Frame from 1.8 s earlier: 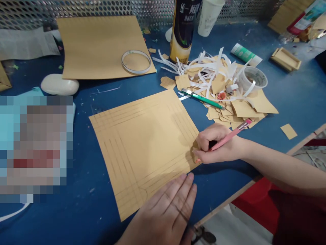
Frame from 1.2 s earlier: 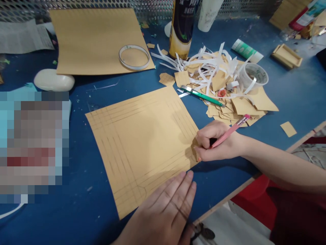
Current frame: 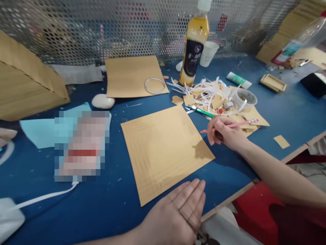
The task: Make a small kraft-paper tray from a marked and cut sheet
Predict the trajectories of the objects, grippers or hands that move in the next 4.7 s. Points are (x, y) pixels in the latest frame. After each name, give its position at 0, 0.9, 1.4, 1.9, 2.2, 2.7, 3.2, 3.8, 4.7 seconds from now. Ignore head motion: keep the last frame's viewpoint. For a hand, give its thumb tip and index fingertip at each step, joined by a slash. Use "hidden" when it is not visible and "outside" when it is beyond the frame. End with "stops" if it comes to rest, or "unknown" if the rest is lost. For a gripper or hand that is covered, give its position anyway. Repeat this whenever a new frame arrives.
pencil-marked kraft paper sheet: (164, 148) (169, 147) (202, 145) (193, 140) (191, 137) stops
pink pencil: (230, 126) (221, 130) (201, 114) (188, 117) (209, 164) (209, 163) stops
left hand: (199, 216)/(206, 195) (203, 231)/(207, 205) outside/(213, 223) (202, 236)/(207, 209) (202, 231)/(205, 210) stops
right hand: (213, 121)/(209, 132) (202, 136)/(198, 128) (195, 116)/(190, 121) (174, 117)/(177, 119) (180, 160)/(182, 157) (185, 162)/(198, 169) stops

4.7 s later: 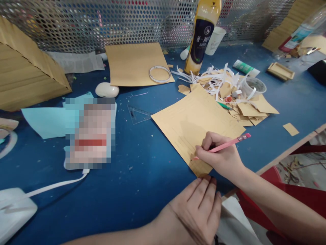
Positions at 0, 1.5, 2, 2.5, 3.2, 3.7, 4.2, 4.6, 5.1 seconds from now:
pink pencil: (223, 146) (225, 139) (213, 132) (210, 134) (209, 134) (209, 134) (209, 134) (208, 133) (230, 152)
right hand: (197, 149)/(211, 154) (198, 142)/(211, 145) (191, 152)/(207, 146) (191, 152)/(205, 147) (190, 151)/(206, 146) (192, 151)/(207, 144) (192, 152)/(207, 144) (193, 152)/(208, 143) (199, 156)/(203, 154)

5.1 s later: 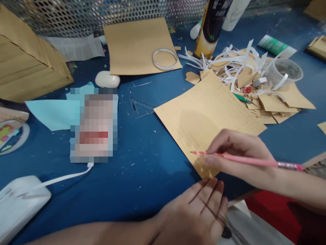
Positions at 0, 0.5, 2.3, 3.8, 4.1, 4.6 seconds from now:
pencil-marked kraft paper sheet: (208, 120) (208, 120) (208, 120) (219, 118) (208, 119) (205, 118)
pink pencil: (246, 160) (245, 176) (244, 181) (277, 66) (232, 66) (273, 120)
left hand: (222, 221)/(228, 198) (224, 220)/(229, 197) (221, 220)/(228, 198) (220, 228)/(233, 210) (223, 223)/(227, 199) (219, 216)/(223, 193)
right hand: (206, 160)/(211, 157) (209, 169)/(219, 175) (207, 170)/(220, 179) (255, 73)/(251, 78) (224, 75)/(218, 81) (234, 107)/(219, 118)

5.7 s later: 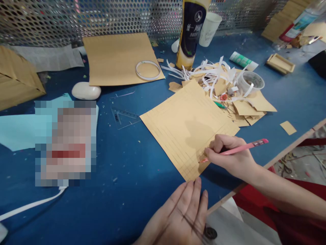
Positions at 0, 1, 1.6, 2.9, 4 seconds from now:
pink pencil: (234, 150) (233, 148) (233, 148) (214, 137) (213, 137)
right hand: (205, 152)/(225, 155) (205, 151)/(223, 154) (204, 150)/(223, 154) (189, 156)/(206, 152) (191, 153)/(208, 149)

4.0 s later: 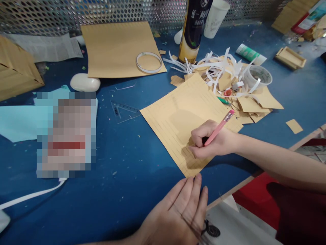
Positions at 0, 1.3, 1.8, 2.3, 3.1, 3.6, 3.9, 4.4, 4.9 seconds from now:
pencil-marked kraft paper sheet: (192, 120) (192, 120) (192, 120) (192, 120) (192, 120) (192, 120) (192, 120) (196, 122) (169, 145)
pink pencil: (215, 133) (252, 176) hidden hidden (256, 166) (163, 80) stops
left hand: (201, 216)/(206, 189) (200, 214)/(206, 189) (200, 215)/(206, 189) (200, 216)/(207, 189) (204, 203)/(204, 188) (209, 212)/(206, 189) (207, 215)/(207, 187) (206, 207)/(209, 196) (209, 199)/(214, 194)
right hand: (192, 150)/(210, 146) (213, 165)/(228, 174) unknown

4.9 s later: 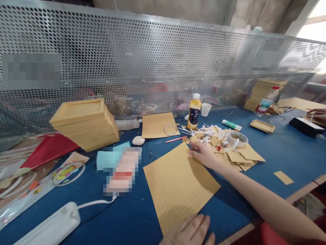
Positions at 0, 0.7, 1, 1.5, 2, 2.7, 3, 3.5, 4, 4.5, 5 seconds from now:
green craft knife: hidden (209, 150) (230, 172) (236, 187) (236, 189) (238, 194) (239, 193) (240, 194) (241, 193) (238, 195) (241, 198)
left hand: (212, 239)/(215, 231) outside/(210, 226) outside/(211, 223) outside/(216, 213) (216, 239)/(217, 211) outside/(217, 212) (216, 242)/(217, 211) (214, 244)/(217, 213) outside/(217, 213) outside/(217, 213) outside/(218, 214)
right hand: (192, 150)/(190, 145) (207, 150)/(214, 154) (219, 175)/(219, 172) (227, 192)/(218, 187) (227, 194)/(217, 188) (229, 198)/(218, 192) (229, 198)/(219, 192) (230, 197)/(221, 193) (230, 197)/(222, 191) (228, 198)/(219, 193) (230, 198)/(221, 197)

